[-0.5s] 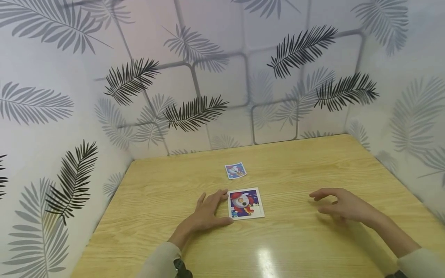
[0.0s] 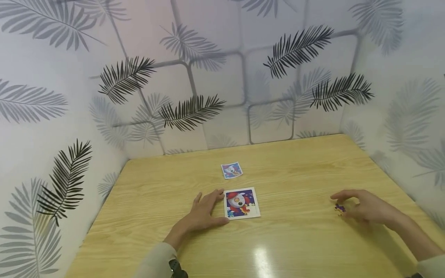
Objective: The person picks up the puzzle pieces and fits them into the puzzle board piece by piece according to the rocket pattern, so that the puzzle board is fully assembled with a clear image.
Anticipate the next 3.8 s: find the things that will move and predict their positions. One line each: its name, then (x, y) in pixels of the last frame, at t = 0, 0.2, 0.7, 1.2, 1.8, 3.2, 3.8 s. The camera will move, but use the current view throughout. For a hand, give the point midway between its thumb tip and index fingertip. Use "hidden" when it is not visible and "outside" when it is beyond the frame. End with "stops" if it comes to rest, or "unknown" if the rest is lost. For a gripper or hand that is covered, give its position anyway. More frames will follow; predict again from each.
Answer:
purple and orange puzzle piece: (340, 208) (340, 208) (339, 209) (339, 209) (313, 199) (260, 208) (249, 210)
right hand: (328, 201) (328, 203) (328, 203) (329, 205) (306, 195) (259, 203) (250, 206)

